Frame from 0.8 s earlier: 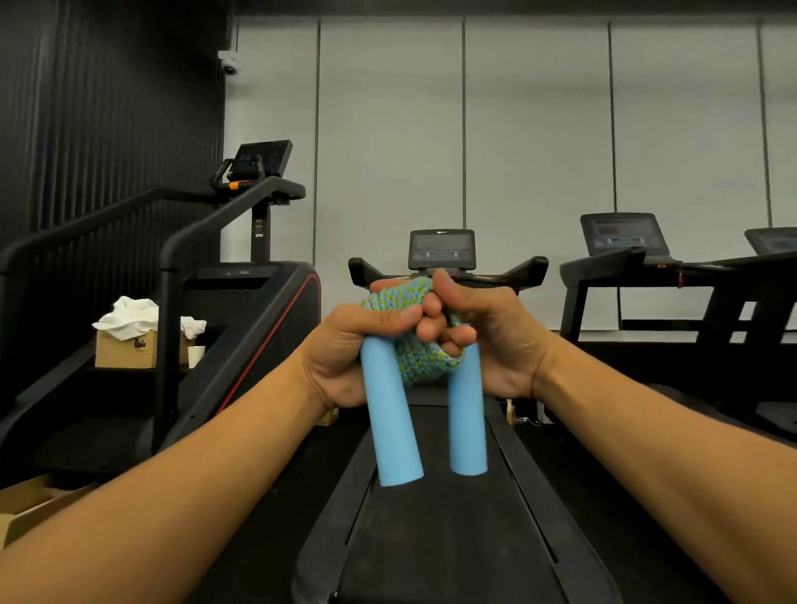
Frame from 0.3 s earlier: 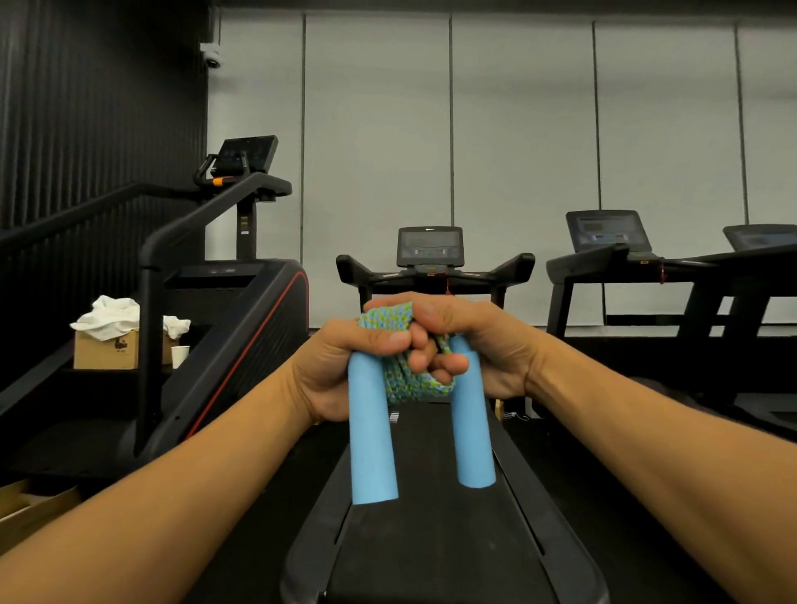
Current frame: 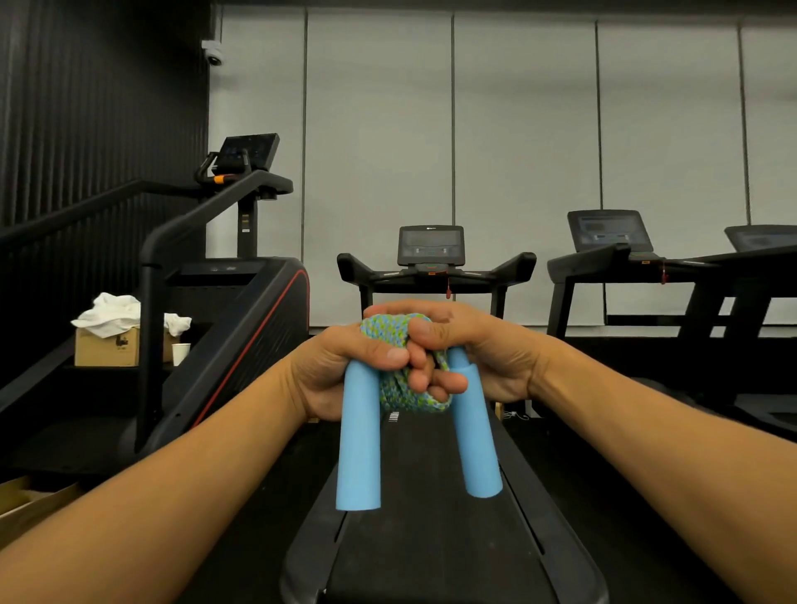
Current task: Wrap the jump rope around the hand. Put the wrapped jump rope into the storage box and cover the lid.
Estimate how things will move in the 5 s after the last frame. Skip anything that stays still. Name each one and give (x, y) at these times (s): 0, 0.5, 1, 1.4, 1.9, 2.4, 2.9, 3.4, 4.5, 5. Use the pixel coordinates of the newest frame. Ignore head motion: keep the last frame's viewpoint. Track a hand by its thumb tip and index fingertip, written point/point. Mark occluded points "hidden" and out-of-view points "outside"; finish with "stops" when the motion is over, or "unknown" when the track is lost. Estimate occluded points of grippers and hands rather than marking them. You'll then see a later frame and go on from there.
green jump rope with blue handles: (408, 386) (417, 357) (408, 374) (355, 433) (300, 479) outside outside outside outside outside
left hand: (423, 361)/(439, 363) (416, 347)/(429, 339) (401, 340)/(404, 343) (355, 386)/(365, 394) (309, 418)/(312, 429) (253, 519)/(256, 528) outside outside outside outside
right hand: (403, 330)/(362, 321) (397, 310)/(389, 296) (395, 324)/(393, 322) (364, 367)/(346, 376) (322, 405)/(299, 405) (265, 509)/(245, 500) outside outside outside outside

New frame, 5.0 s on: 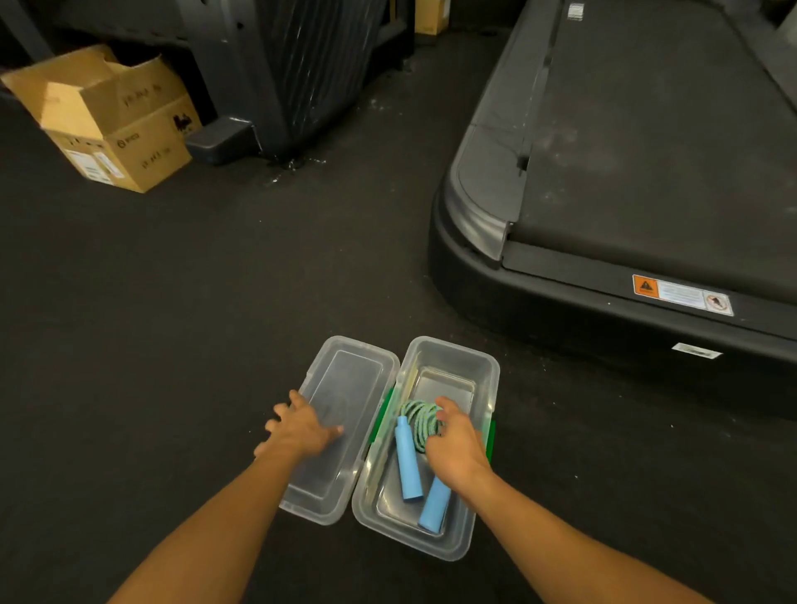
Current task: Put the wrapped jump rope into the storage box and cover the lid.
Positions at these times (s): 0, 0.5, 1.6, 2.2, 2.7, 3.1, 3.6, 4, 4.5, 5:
green jump rope with blue handles: (420, 446) (442, 453) stops
clear plastic box lid: (339, 423) (329, 411) (431, 442) (430, 442) (428, 441) (429, 441) stops
left hand: (344, 427)/(288, 391) (316, 394)/(293, 383) (390, 408)/(394, 402) (392, 411)/(391, 415) (391, 411)/(378, 380) (392, 412)/(390, 399) (405, 408)/(393, 388) (457, 454)/(459, 385) (452, 454)/(453, 392) (452, 453)/(452, 390)
right hand: (435, 440)/(434, 395) (397, 421)/(396, 386) (475, 447)/(475, 431) (479, 448)/(480, 434) (476, 451)/(503, 426) (471, 448)/(492, 414) (467, 446)/(487, 414) (460, 444)/(491, 399) (472, 453)/(495, 440) (466, 451)/(489, 421)

